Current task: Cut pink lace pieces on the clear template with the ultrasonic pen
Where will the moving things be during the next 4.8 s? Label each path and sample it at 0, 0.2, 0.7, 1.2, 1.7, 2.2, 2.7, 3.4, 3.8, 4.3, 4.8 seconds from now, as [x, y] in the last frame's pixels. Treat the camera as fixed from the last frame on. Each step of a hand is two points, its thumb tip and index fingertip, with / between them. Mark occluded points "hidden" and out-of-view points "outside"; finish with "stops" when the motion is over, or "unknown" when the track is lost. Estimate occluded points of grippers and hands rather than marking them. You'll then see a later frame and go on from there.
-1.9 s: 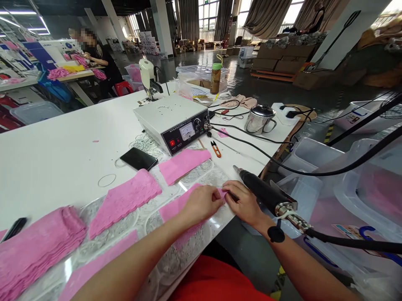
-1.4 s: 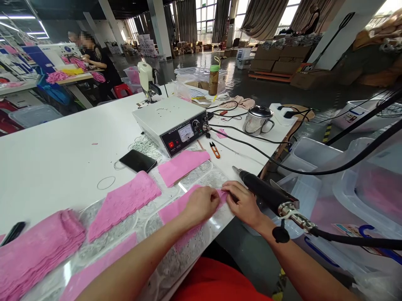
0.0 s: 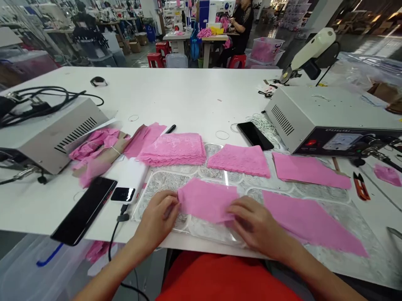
pink fabric piece: [207, 201] [208, 202] [209, 203] [211, 203] [204, 204] [183, 197] stops
pink fabric piece: [309, 222] [309, 222] [309, 222] [309, 222] [309, 222] [298, 215] [305, 215] [305, 213] [300, 210] [306, 214] [306, 214]
left hand: [177, 203]/[178, 206] [179, 203]/[183, 201] [181, 207]/[189, 200] [185, 207]/[194, 198] [179, 203]/[188, 199] [249, 205]/[264, 210] [268, 204]/[276, 206] [279, 220]/[284, 219] [268, 210]/[285, 208] [327, 234]/[353, 235] [329, 238]/[355, 234]
right hand: [236, 213]/[228, 212] [248, 195]/[245, 197] [241, 192]/[240, 197] [238, 202]/[233, 204] [243, 220]/[236, 218] [310, 234]/[301, 232] [298, 226]/[290, 220] [309, 232]/[305, 225] [337, 238]/[335, 232] [399, 259]/[378, 239] outside

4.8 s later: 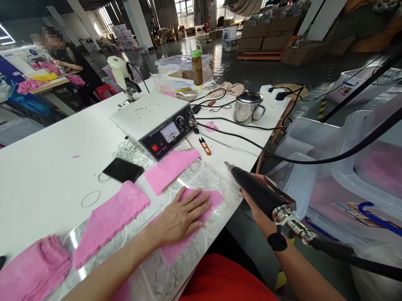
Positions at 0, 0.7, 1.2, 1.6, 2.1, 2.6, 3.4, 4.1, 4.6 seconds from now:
black ultrasonic pen: [259, 193] [313, 185] [297, 191] [293, 189] [291, 189] [293, 188] [257, 187] [217, 180] [206, 184]
left hand: [204, 224]/[213, 203] [207, 227]/[215, 203] [208, 228]/[215, 204] [208, 228]/[215, 202] [208, 228]/[214, 203] [208, 228]/[215, 203] [170, 266]/[173, 233] [161, 281]/[162, 247] [163, 289]/[163, 252]
right hand: [242, 193]/[245, 176] [291, 174]/[282, 167] [272, 184]/[265, 183] [269, 187]/[263, 180] [266, 186]/[261, 181] [269, 185]/[264, 180] [242, 184]/[238, 175] [205, 177]/[204, 172] [202, 181]/[198, 176]

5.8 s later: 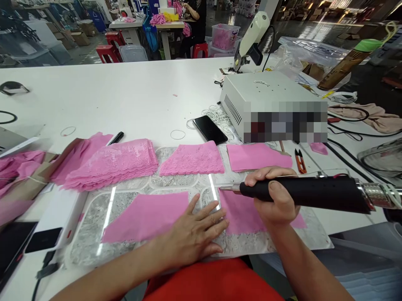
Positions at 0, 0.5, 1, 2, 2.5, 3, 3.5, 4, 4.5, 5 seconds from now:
black ultrasonic pen: [300, 192] [345, 244] [344, 264] [285, 271] [250, 272] [248, 272] [239, 273] [238, 253] [125, 259] [49, 289]
left hand: [222, 251]/[228, 223] [211, 231]/[226, 219] [221, 246]/[229, 226] [168, 251]/[181, 228] [167, 256]/[178, 228] [166, 255]/[177, 227] [166, 255]/[176, 228] [145, 239]/[158, 220] [95, 238]/[121, 228] [103, 240]/[125, 227]
right hand: [268, 182]/[268, 179] [322, 236]/[307, 218] [319, 259]/[303, 237] [278, 271]/[263, 247] [243, 276]/[231, 249] [237, 275]/[228, 248] [223, 272]/[217, 253] [232, 258]/[225, 230] [115, 259]/[124, 234] [49, 281]/[51, 262]

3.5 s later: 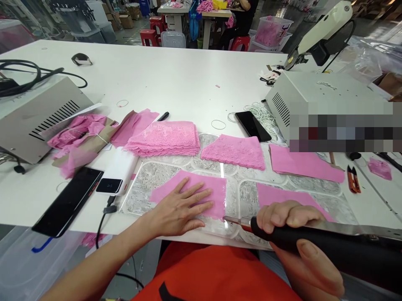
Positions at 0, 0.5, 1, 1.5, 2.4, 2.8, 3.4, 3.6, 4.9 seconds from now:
black ultrasonic pen: [330, 246] [321, 231] [216, 205] [162, 208] [147, 207] [149, 210] [161, 194] [160, 193] [225, 163]
left hand: [202, 224]/[213, 205] [187, 206]/[198, 193] [144, 194]/[165, 191] [147, 197]/[166, 192] [146, 198]/[159, 197] [145, 199]/[159, 197] [131, 211]/[148, 198] [132, 209]/[148, 199] [164, 201]/[175, 191]
right hand: [306, 242]/[294, 226] [313, 234]/[300, 211] [204, 204]/[205, 188] [152, 206]/[152, 193] [141, 206]/[140, 194] [140, 206]/[141, 200] [150, 190]/[153, 182] [149, 189]/[151, 181] [204, 157]/[207, 151]

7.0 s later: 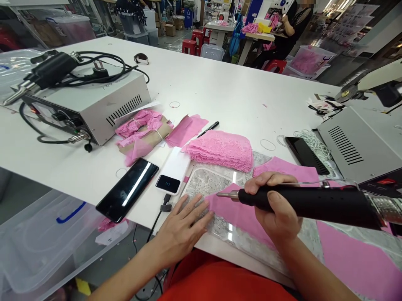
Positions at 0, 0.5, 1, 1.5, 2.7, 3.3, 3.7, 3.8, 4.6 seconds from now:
black ultrasonic pen: [301, 203] [341, 195] [363, 207] [365, 204] outside outside outside outside outside
left hand: [201, 225]/[214, 214] [202, 220]/[215, 212] [204, 217]/[218, 209] [209, 218]/[221, 209] [208, 219]/[223, 208] [203, 216]/[221, 208] [203, 216]/[222, 208] [203, 216]/[223, 207] [214, 223]/[229, 212]
right hand: [269, 190]/[271, 187] [300, 182]/[304, 180] [321, 191]/[325, 187] [325, 190]/[328, 186] [396, 222]/[397, 216] [397, 220]/[401, 213] [389, 216]/[390, 214] [392, 216]/[390, 212] outside

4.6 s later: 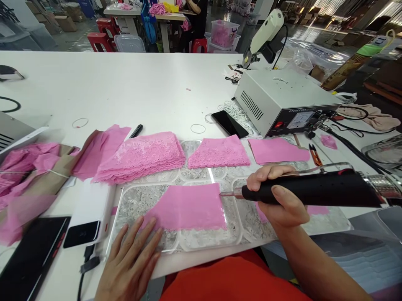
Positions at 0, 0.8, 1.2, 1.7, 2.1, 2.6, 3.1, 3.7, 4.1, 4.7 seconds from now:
black ultrasonic pen: [305, 190] [319, 206] [326, 206] outside [372, 172] [373, 175] [370, 177] [386, 179] [385, 181] outside
left hand: [156, 248]/[165, 230] [157, 249]/[165, 231] [153, 247]/[163, 230] [220, 237]/[234, 226] [270, 226]/[270, 211] [275, 230]/[272, 217] [276, 233]/[272, 219] [274, 234]/[272, 221] [275, 232]/[272, 220] [260, 220]/[268, 206]
right hand: [277, 187]/[272, 180] [284, 206]/[279, 195] [286, 207]/[281, 198] [369, 179]/[365, 173] [333, 169]/[333, 163] [338, 174]/[333, 166] [335, 177]/[330, 171] [357, 186]/[343, 178] [357, 187]/[344, 180] outside

